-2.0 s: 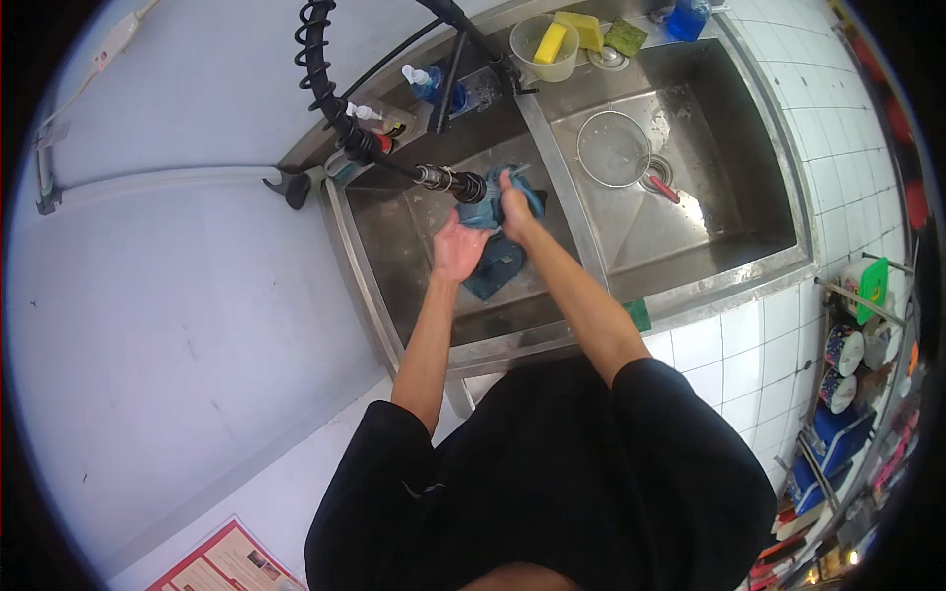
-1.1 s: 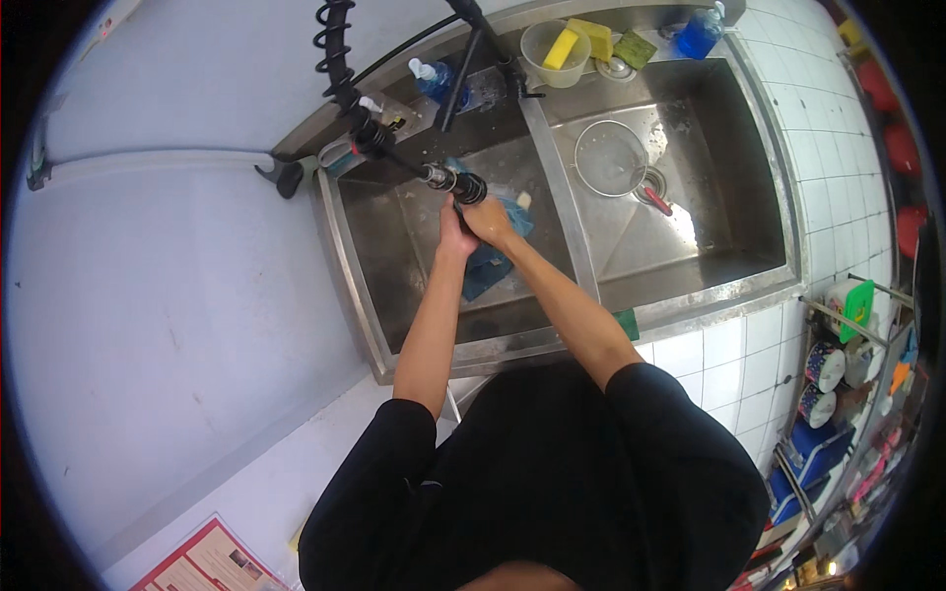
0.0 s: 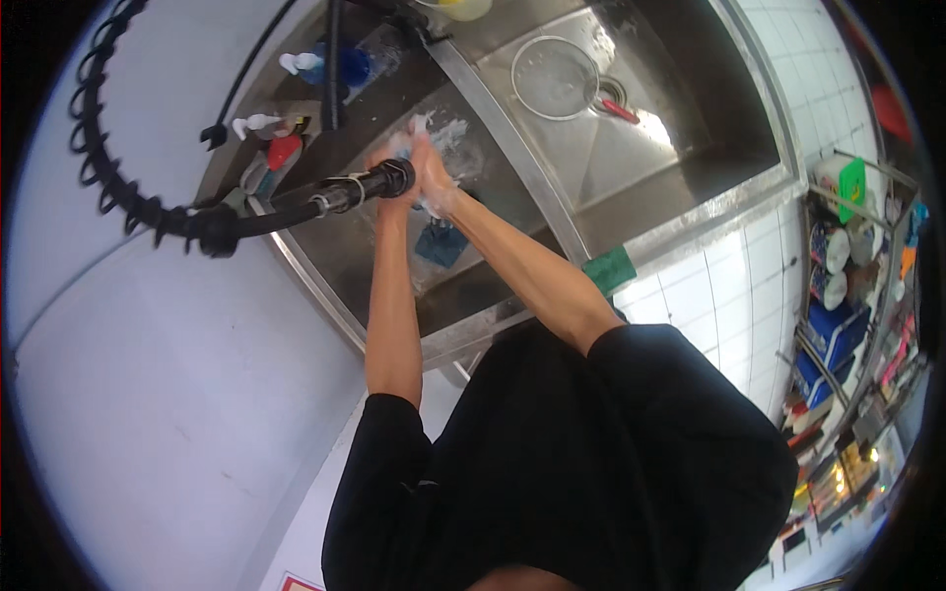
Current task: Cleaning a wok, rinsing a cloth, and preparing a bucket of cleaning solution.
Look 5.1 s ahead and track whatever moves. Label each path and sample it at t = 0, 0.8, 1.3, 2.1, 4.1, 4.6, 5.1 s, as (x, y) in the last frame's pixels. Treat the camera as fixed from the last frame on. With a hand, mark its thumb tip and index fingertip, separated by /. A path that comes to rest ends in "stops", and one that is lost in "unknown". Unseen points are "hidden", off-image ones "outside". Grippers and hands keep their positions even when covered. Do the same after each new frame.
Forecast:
teal-blue cloth: (420, 151) (459, 160) (456, 164) (425, 192) (458, 138) (411, 157) (404, 144)
left hand: (426, 143)/(419, 142) (439, 155)/(419, 151) (396, 166)/(406, 153) (374, 176)/(395, 169) (409, 167)/(430, 138) (398, 135)/(422, 130) (453, 123)/(472, 119)
right hand: (418, 128)/(386, 144) (465, 139)/(468, 150) (506, 144)/(496, 144) (449, 164)/(448, 170) (497, 106)/(497, 71) (440, 143)/(437, 141) (424, 109)/(406, 120)

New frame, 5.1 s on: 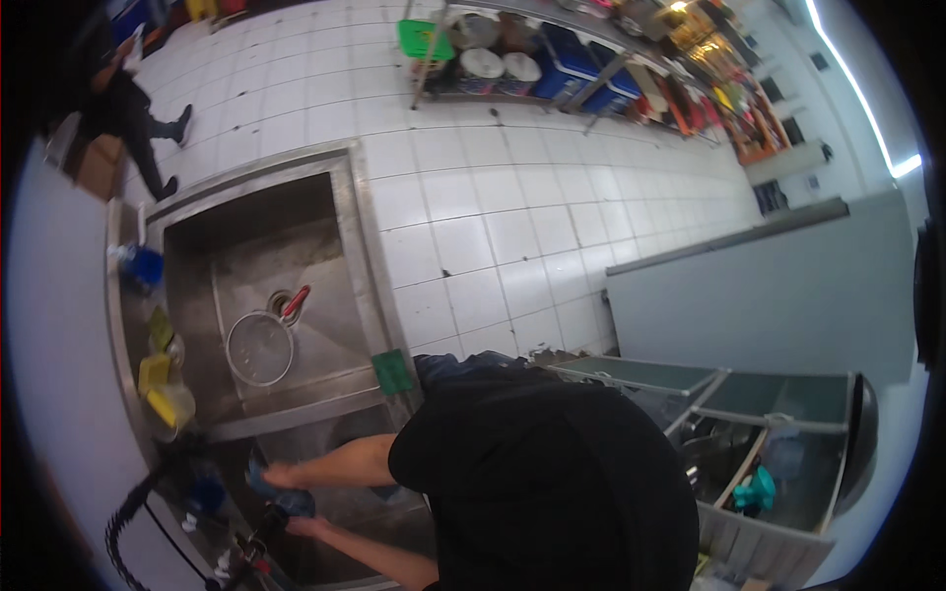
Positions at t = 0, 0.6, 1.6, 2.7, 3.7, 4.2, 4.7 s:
teal-blue cloth: (281, 492) (318, 460) (365, 442) hidden hidden hidden hidden
left hand: (274, 454)/(276, 438) (303, 462)/(303, 462) (356, 446)/(356, 458) (303, 406)/(307, 402) (276, 253)/(285, 270) (97, 164)/(96, 174) (61, 307)/(57, 323)
right hand: (256, 471)/(265, 483) (317, 472)/(318, 463) (302, 488)/(307, 480) (288, 271)/(279, 277) (201, 148)/(194, 167) (124, 96)/(125, 104) (77, 259)/(81, 265)

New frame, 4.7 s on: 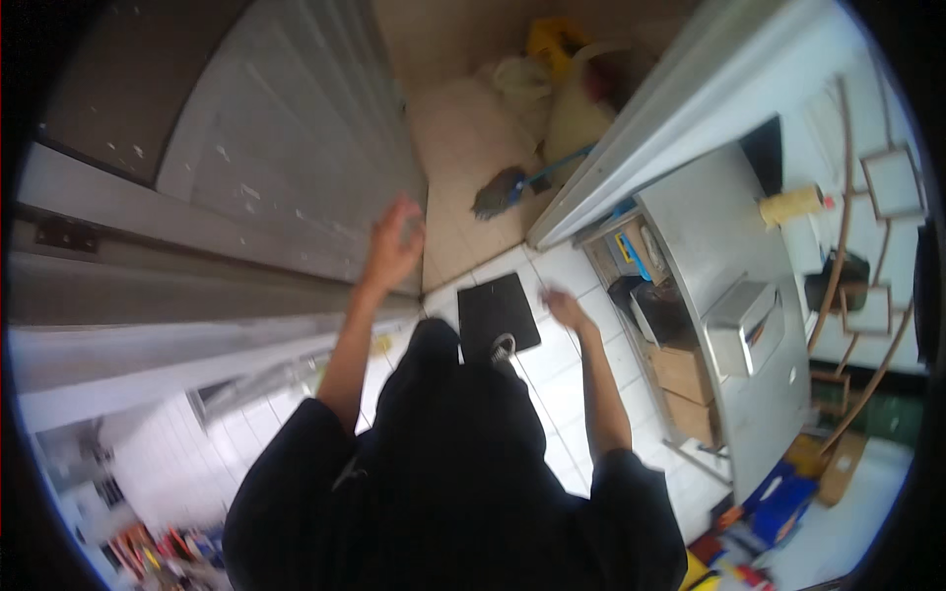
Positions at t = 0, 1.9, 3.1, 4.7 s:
red plastic bucket: hidden (403, 162) (454, 320) (163, 446)
left hand: (421, 237)/(421, 212) (373, 200)/(342, 201) (586, 255)/(584, 248) (380, 528)/(377, 525)
right hand: (543, 307)/(545, 300) (426, 160)/(431, 152) (445, 269)/(438, 272) (197, 456)/(195, 453)

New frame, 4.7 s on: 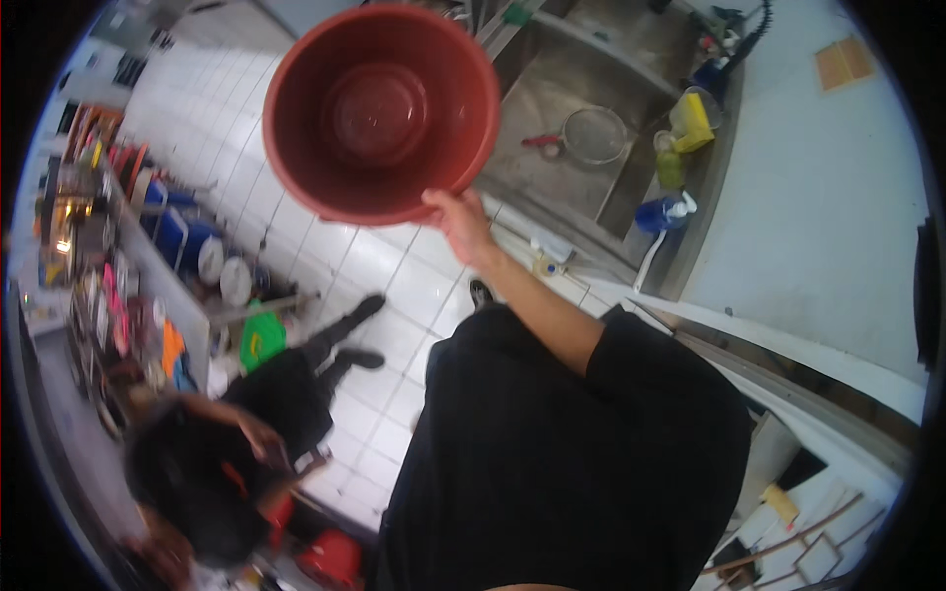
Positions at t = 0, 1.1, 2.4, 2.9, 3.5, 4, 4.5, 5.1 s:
red plastic bucket: (381, 117) outside outside (656, 25) (653, 52) (654, 33) stops
black spring-hose faucet sprayer: hidden (667, 5) (667, 5) (667, 5) (667, 5) (667, 5) (684, 12) (695, 16)
left hand: (406, 408)/(401, 400) (298, 116)/(305, 116) outside outside/(636, 4) (629, 22)/(627, 26) (617, 14)/(619, 20) (694, 19)/(706, 18) (698, 20)/(717, 25)
right hand: (426, 194)/(420, 184) outside (676, 95)/(684, 109) (648, 47)/(656, 59) (508, 14)/(513, 22) (443, 34)/(447, 44) (353, 77)/(353, 85) (392, 52)/(394, 62)

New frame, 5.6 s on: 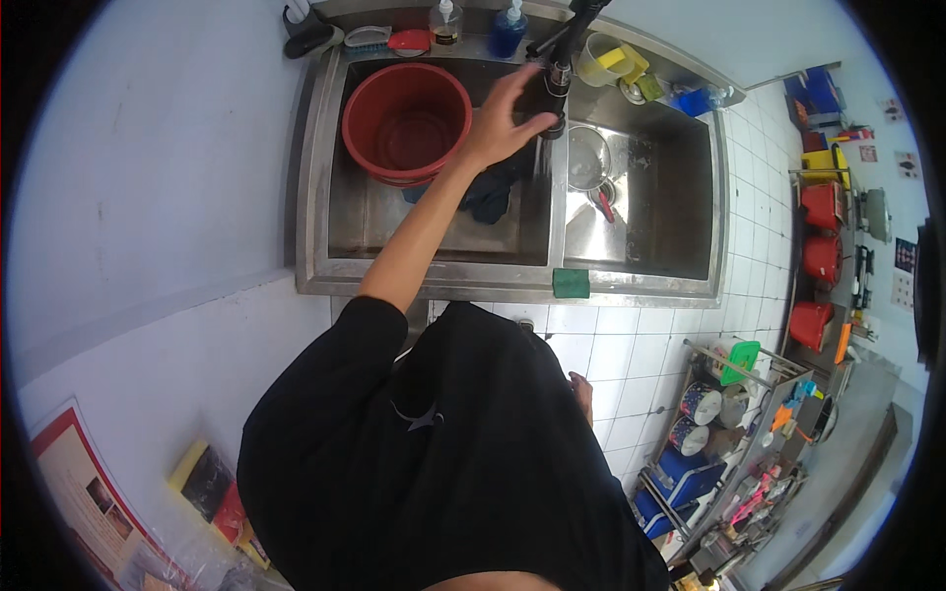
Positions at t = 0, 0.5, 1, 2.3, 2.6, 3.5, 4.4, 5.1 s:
red plastic bucket: (408, 124) (419, 129) (432, 124) (432, 84) (418, 129) (404, 125) stops
black spring-hose faucet sprayer: (554, 100) (517, 89) stops
translucent jug of blue liquid: hidden hidden hidden hidden hidden hidden (592, 242) (550, 367)
left hand: (542, 111)/(523, 75) (391, 145)/(374, 140) (454, 79)/(449, 60) (371, 53)/(371, 50) (363, 144)/(358, 134) (356, 148)/(346, 157) (646, 288)/(667, 256) (642, 298)/(662, 264)
right hand: (575, 376)/(572, 370) (575, 387)/(571, 382) (573, 373)/(568, 368) (565, 398)/(560, 394) (573, 406)/(568, 401) (572, 392)/(569, 387) (572, 252)/(577, 248) (543, 364)/(540, 372)

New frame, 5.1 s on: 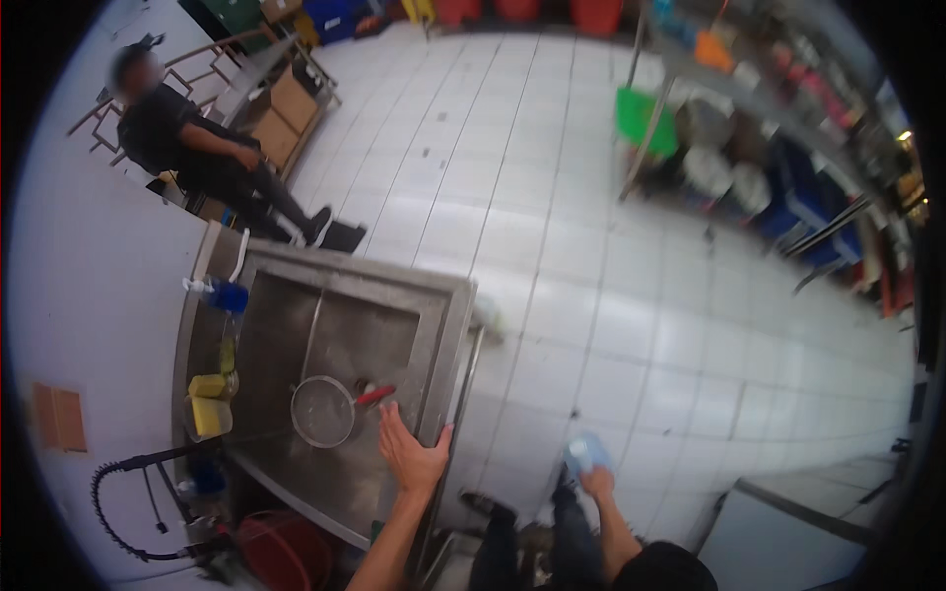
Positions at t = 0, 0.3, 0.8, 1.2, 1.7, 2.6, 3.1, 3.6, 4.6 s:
translucent jug of blue liquid: (588, 458) (714, 516) outside outside outside outside stops
left hand: (447, 428)/(390, 403) (433, 421)/(395, 402) outside outside outside outside outside outside outside
right hand: (578, 471)/(592, 468) (684, 517)/(698, 515) outside outside outside outside outside outside outside

